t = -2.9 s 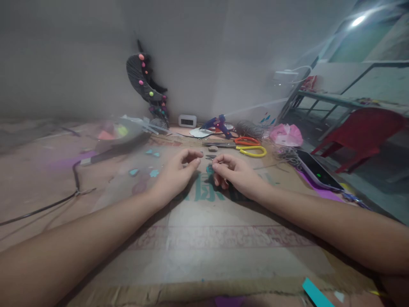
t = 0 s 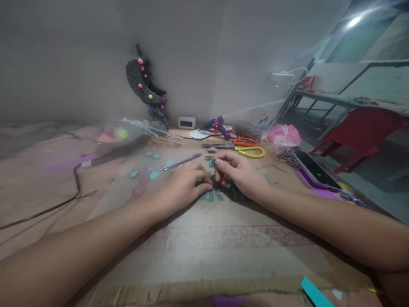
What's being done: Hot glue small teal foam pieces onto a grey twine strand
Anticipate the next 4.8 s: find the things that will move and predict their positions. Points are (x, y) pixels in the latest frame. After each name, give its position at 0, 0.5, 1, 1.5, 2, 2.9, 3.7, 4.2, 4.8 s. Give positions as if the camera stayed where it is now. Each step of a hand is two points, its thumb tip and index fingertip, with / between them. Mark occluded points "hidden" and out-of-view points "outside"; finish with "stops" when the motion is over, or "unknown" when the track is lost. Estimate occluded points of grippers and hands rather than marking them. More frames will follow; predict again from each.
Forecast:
grey twine strand with teal foam pieces: (212, 164) (220, 154) (215, 158) (210, 167) stops
left hand: (212, 185)/(211, 187) (237, 235)/(243, 244) (208, 164)/(210, 165) (207, 166)/(203, 174) (208, 166)/(203, 176) (205, 166)/(200, 174) (206, 167)/(201, 174) (205, 166)/(201, 174) (205, 164)/(202, 171)
right hand: (213, 161)/(215, 164) (220, 148)/(223, 154) (217, 152)/(219, 158) (215, 152)/(212, 160) (220, 158)/(216, 158) (222, 161)/(214, 153) (221, 162)/(212, 158) (223, 155)/(215, 147) (211, 162)/(212, 169)

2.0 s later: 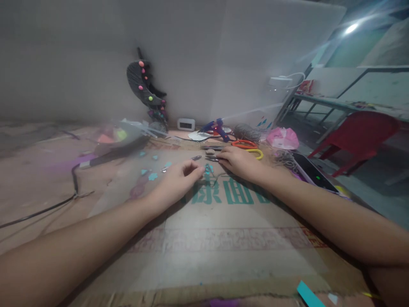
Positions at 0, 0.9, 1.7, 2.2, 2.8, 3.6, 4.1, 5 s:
left hand: (206, 168)/(202, 177) (204, 167)/(198, 176) (204, 168)/(199, 176) (203, 168)/(200, 176) (203, 166)/(200, 173) (206, 173)/(204, 179) (205, 170)/(203, 176) (206, 167)/(209, 172)
right hand: (219, 160)/(215, 159) (220, 163)/(213, 155) (219, 164)/(211, 160) (221, 157)/(214, 149) (209, 164)/(211, 171) (210, 170)/(211, 172) (212, 161)/(211, 171) (208, 170)/(209, 176)

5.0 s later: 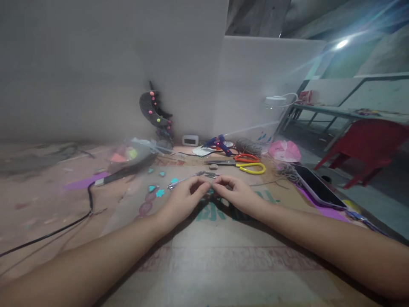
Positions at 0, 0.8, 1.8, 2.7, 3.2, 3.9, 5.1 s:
grey twine strand with teal foam pieces: (211, 187) (211, 189) (211, 183) (211, 182) (210, 182) (209, 183) (206, 179)
left hand: (210, 184)/(213, 188) (208, 182)/(210, 191) (208, 184)/(206, 190) (208, 184)/(207, 188) (210, 187)/(209, 189) (208, 186)/(206, 191) (204, 183)/(201, 189)
right hand: (212, 186)/(213, 192) (211, 186)/(214, 192) (213, 181)/(214, 187) (213, 182)/(214, 186) (213, 183)/(213, 187) (212, 184)/(210, 185) (211, 189)/(209, 182)

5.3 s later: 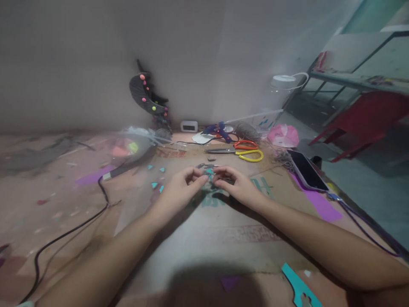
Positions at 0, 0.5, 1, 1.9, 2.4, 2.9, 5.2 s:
grey twine strand with teal foam pieces: (210, 172) (207, 185) (213, 179) (202, 174) (199, 174) (195, 169) (202, 194)
left hand: (209, 177)/(206, 182) (203, 191)/(200, 196) (213, 182)/(212, 186) (202, 176)/(199, 182) (198, 174)/(196, 180) (195, 172)/(193, 177) (190, 194)/(192, 195)
right hand: (214, 183)/(211, 173) (215, 192)/(211, 181) (223, 182)/(219, 171) (255, 161)/(255, 170) (216, 155)/(211, 167) (218, 222)/(205, 203) (284, 165)/(279, 164)

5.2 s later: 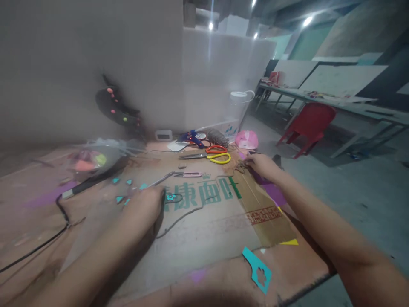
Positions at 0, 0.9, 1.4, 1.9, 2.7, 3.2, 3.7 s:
tangled bunch of grey twine: (243, 164) (242, 166) (240, 163) (246, 158) (246, 166) (253, 154) (257, 162)
left hand: (162, 199)/(164, 200) (216, 148)/(213, 153) unknown
right hand: (247, 164)/(244, 164) (241, 170)/(232, 157) (242, 167)/(243, 167) (245, 150)/(242, 159) (242, 146)/(245, 154) (269, 137)/(264, 140) (260, 130)/(262, 141)

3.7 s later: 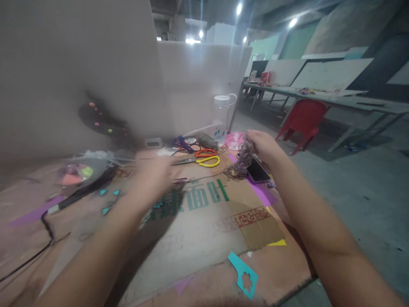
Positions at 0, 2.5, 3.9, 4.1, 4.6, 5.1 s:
tangled bunch of grey twine: (242, 162) (232, 172) (200, 187) (203, 180) (209, 177) (197, 186)
left hand: (180, 170)/(180, 169) (147, 174)/(144, 166) (197, 181)/(195, 191) (196, 181)/(193, 191) (191, 177)/(190, 183) (193, 176)/(192, 185)
right hand: (243, 131)/(246, 141) (229, 149)/(225, 160) (199, 180)/(200, 183) (205, 173)/(207, 179) (228, 137)/(234, 156) (195, 194)/(201, 185)

